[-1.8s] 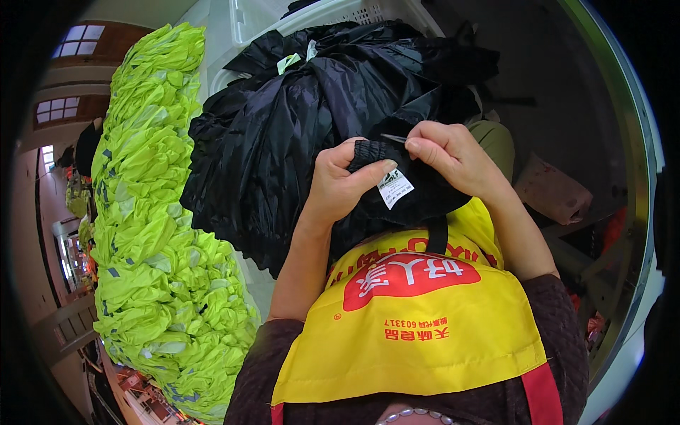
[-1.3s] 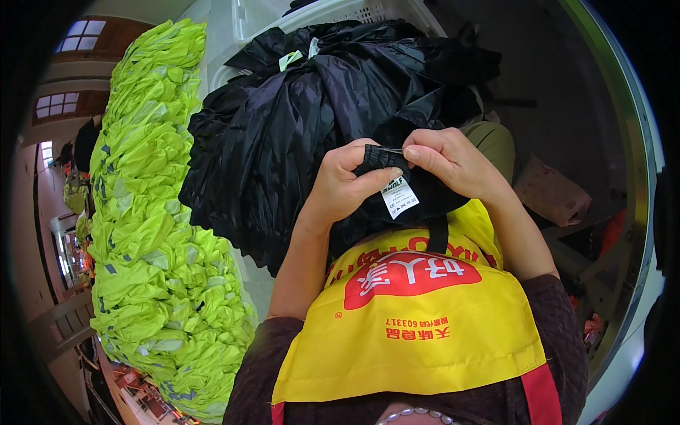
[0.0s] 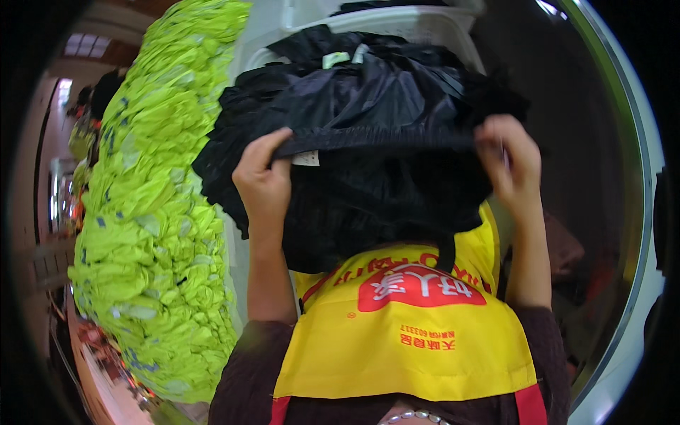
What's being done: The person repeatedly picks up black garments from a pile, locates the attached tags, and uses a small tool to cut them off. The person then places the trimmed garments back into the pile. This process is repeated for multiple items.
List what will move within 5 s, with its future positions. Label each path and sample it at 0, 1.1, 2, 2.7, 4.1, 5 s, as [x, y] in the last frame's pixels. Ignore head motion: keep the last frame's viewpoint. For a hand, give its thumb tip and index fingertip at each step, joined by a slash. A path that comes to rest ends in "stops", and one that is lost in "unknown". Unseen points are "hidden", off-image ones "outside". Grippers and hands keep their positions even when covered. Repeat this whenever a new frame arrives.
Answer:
small thread snips: [504, 155] [392, 148] hidden [384, 221] hidden [469, 179]
black elastic-waist pants: [377, 143] [387, 194] [334, 151] [315, 179] [486, 74] hidden
left hand: [282, 153]/[287, 130] [356, 144]/[381, 137] [204, 125]/[211, 111] [238, 166]/[244, 146] [349, 122]/[370, 113] [308, 132]/[317, 132]
right hand: [486, 148]/[481, 137] [361, 161]/[357, 146] [464, 194]/[467, 181] [382, 233]/[381, 209] [446, 138]/[458, 117] [466, 196]/[473, 169]

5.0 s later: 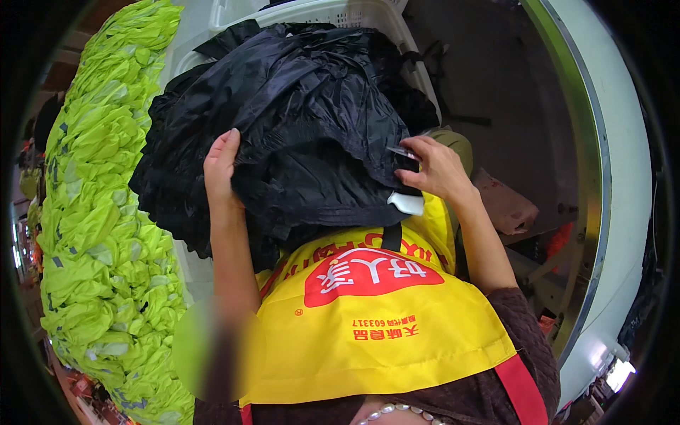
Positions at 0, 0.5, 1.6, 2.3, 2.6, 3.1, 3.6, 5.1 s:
small thread snips: [405, 154] [383, 160] [374, 172] [368, 123] [405, 144] [441, 107] [446, 156] [341, 109]
black elastic-waist pants: [319, 159] [316, 160] [346, 146] [349, 150] [353, 151] [382, 137] [330, 152] [286, 130]
left hand: [233, 129]/[241, 128] [246, 143]/[239, 136] [342, 135]/[340, 132] [335, 130]/[332, 129] [330, 128]/[331, 131] [401, 228]/[392, 186] [254, 161]/[241, 145] [293, 158]/[295, 128]
right hand: [404, 171]/[408, 144] [382, 161]/[379, 147] [379, 171]/[376, 156] [375, 135]/[384, 130] [381, 162]/[402, 144] [424, 111]/[419, 116] [420, 164]/[422, 153] [324, 130]/[322, 114]

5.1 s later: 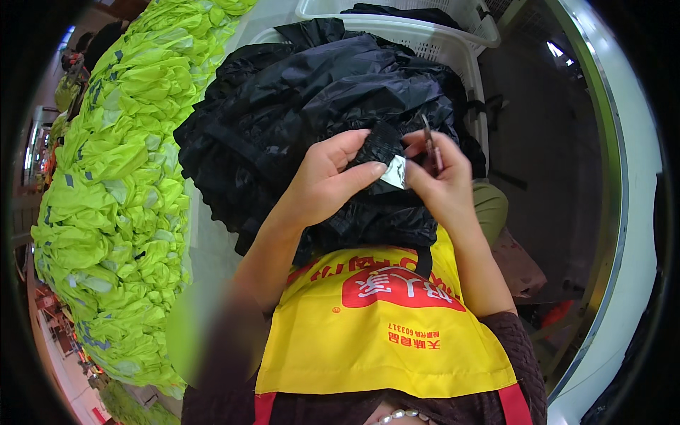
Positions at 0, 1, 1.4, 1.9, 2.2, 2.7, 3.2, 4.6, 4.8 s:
small thread snips: [430, 143] [440, 110] [443, 110] [430, 102] [403, 102] [442, 119] [439, 153] [418, 181] [412, 183]
black elastic-waist pants: [377, 143] [398, 174] [403, 157] [408, 159] [407, 164] [398, 150] [397, 160] [402, 182] [404, 189]
left hand: [379, 172]/[387, 144] [400, 210]/[409, 184] [397, 191]/[400, 177] [409, 191]/[405, 190] [408, 180]/[403, 161] [411, 170]/[408, 160] [413, 179]/[404, 172] [403, 204]/[406, 195] [403, 208]/[406, 198]
right hand: [410, 156]/[412, 141] [421, 126]/[397, 131] [416, 107]/[424, 119] [405, 107]/[407, 118] [384, 111]/[383, 129] [424, 146]/[400, 123] [412, 144]/[403, 136] [428, 189]/[423, 188] [424, 189]/[419, 191]

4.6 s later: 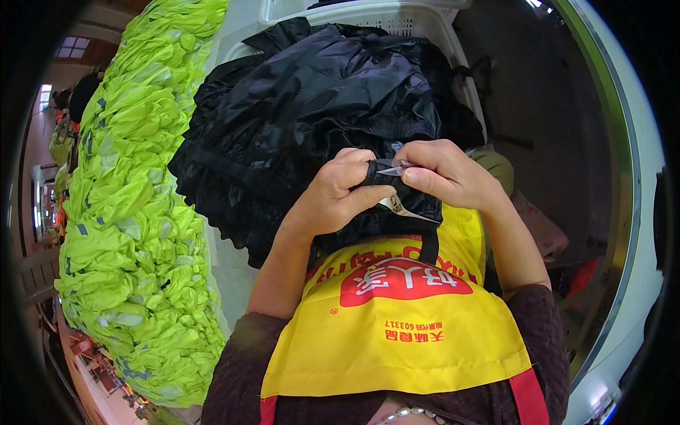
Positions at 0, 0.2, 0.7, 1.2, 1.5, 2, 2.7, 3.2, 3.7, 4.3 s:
small thread snips: [395, 168] [390, 172] [401, 163] [438, 104] [401, 166] [400, 165] [400, 162] [413, 149] [424, 136] [510, 111]
black elastic-waist pants: [380, 172] [383, 179] [378, 208] [376, 165] [371, 163] [374, 168] [369, 171] [373, 167] [369, 163] [355, 139]
left hand: [385, 194]/[387, 184] [386, 199]/[388, 188] [388, 188]/[385, 180] [375, 178]/[375, 177] [377, 183]/[377, 178] [379, 187]/[379, 180] [379, 183]/[377, 176] [374, 185]/[371, 178] [361, 183]/[359, 170] [275, 212]/[261, 216]
right hand: [405, 175]/[405, 174] [402, 176]/[402, 177] [377, 174]/[379, 156] [430, 128]/[417, 137] [408, 174]/[415, 173] [406, 173]/[418, 171] [379, 178]/[378, 155] [411, 145]/[405, 154] [402, 156]/[412, 148] [470, 110]/[474, 113]

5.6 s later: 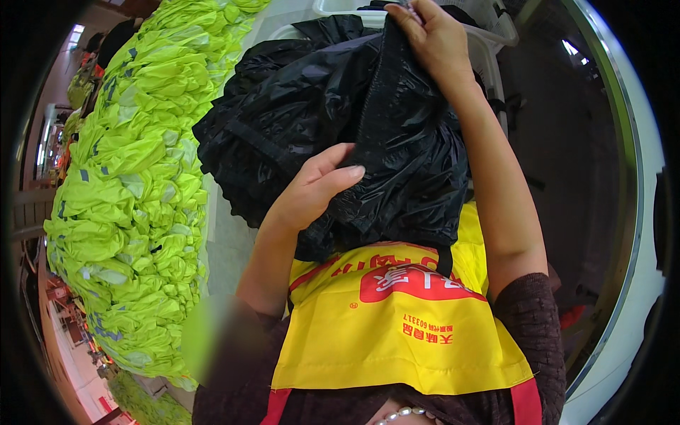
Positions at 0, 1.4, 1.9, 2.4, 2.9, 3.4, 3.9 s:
small thread snips: [410, 11] [440, 73] [319, 262] [363, 219] [394, 187] [416, 164] [399, 170]
black elastic-waist pants: [388, 122] [410, 135] [382, 137] [375, 156] hidden hidden hidden
tied bundle of black garments: [308, 112] [308, 112] [308, 112] [387, 99] [373, 114] [380, 123] [365, 121]
left hand: [361, 164]/[373, 158] [396, 176]/[411, 161] [353, 91]/[355, 62] [332, 168]/[350, 129] [259, 125]/[268, 100] [396, 218]/[418, 189] [366, 177]/[351, 173]
right hand: [394, 9]/[417, 22] [411, 88]/[416, 86] [323, 268]/[331, 254] [459, 142]/[456, 135] [365, 155]/[368, 138] [410, 156]/[400, 153] [392, 170]/[390, 170]

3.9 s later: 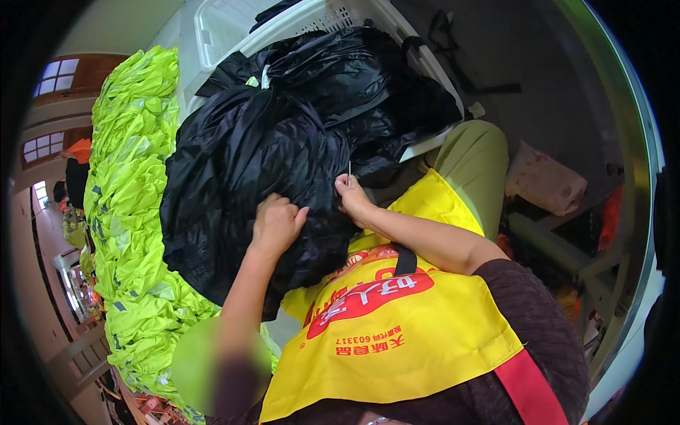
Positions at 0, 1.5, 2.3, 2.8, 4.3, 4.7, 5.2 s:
small thread snips: [348, 175] hidden hidden [298, 238] [330, 165] [355, 150] [364, 123]
black elastic-waist pants: hidden hidden [344, 82] [291, 182] [296, 188] [324, 195] [336, 191]
tied bundle of black garments: [287, 154] [328, 96] [287, 142] stops
left hand: [308, 212]/[295, 217] [237, 110]/[244, 100] [367, 203]/[367, 155] [348, 227]/[350, 210] [308, 247]/[279, 214] [311, 225]/[318, 197] [340, 236]/[345, 224]
right hand: [340, 180]/[340, 180] [322, 133]/[315, 122] [427, 90]/[433, 92] [310, 238]/[295, 225] [330, 195]/[326, 189] [347, 172]/[353, 168] [348, 144]/[356, 148]

